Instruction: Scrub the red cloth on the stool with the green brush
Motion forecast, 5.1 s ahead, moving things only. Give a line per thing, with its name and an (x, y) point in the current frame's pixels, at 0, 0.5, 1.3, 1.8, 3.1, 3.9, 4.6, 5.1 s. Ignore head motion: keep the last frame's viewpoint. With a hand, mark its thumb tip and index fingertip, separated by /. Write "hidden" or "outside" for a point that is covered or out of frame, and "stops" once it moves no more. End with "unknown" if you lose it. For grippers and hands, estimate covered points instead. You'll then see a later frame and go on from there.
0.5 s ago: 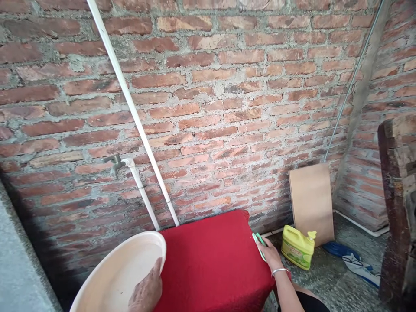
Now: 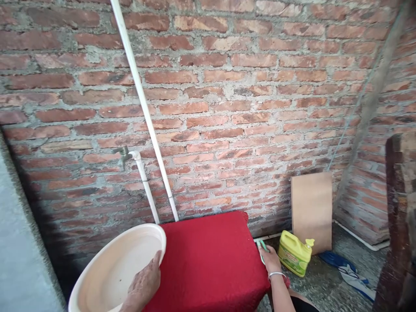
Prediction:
green scrub brush: (263, 250) (255, 241) (203, 250) (223, 240) (181, 295) (188, 280) (227, 264) (197, 287)
left hand: (154, 269)/(159, 252) (157, 271)/(160, 253) (164, 278)/(167, 257) (162, 279)/(167, 255) (162, 274)/(165, 252) stops
right hand: (262, 242)/(262, 245) (248, 244)/(247, 233) (202, 252)/(205, 239) (224, 243)/(227, 232) (185, 305)/(181, 282) (190, 287)/(192, 269) (225, 263)/(232, 250) (198, 296)/(197, 275)

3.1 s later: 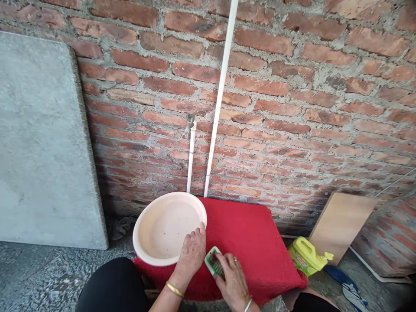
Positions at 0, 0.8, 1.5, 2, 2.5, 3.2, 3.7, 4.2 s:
green scrub brush: (215, 263) (221, 253) (255, 251) (229, 261) (235, 256) (272, 248) (211, 240) (296, 251)
right hand: (220, 273)/(215, 252) (224, 260)/(223, 245) (255, 250)/(261, 240) (231, 269)/(229, 252) (238, 260)/(237, 244) (272, 245)/(272, 237) (214, 248)/(208, 232) (297, 245)/(299, 242)

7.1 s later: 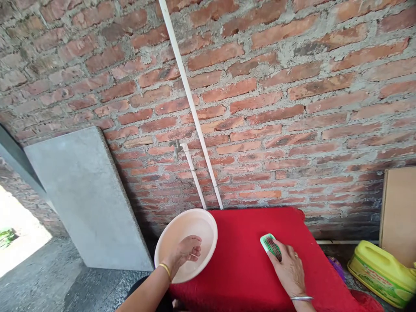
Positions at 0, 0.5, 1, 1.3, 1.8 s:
left hand: (203, 242)/(200, 241) (207, 219)/(208, 222) (257, 202)/(257, 209) (241, 227)/(238, 228) unknown

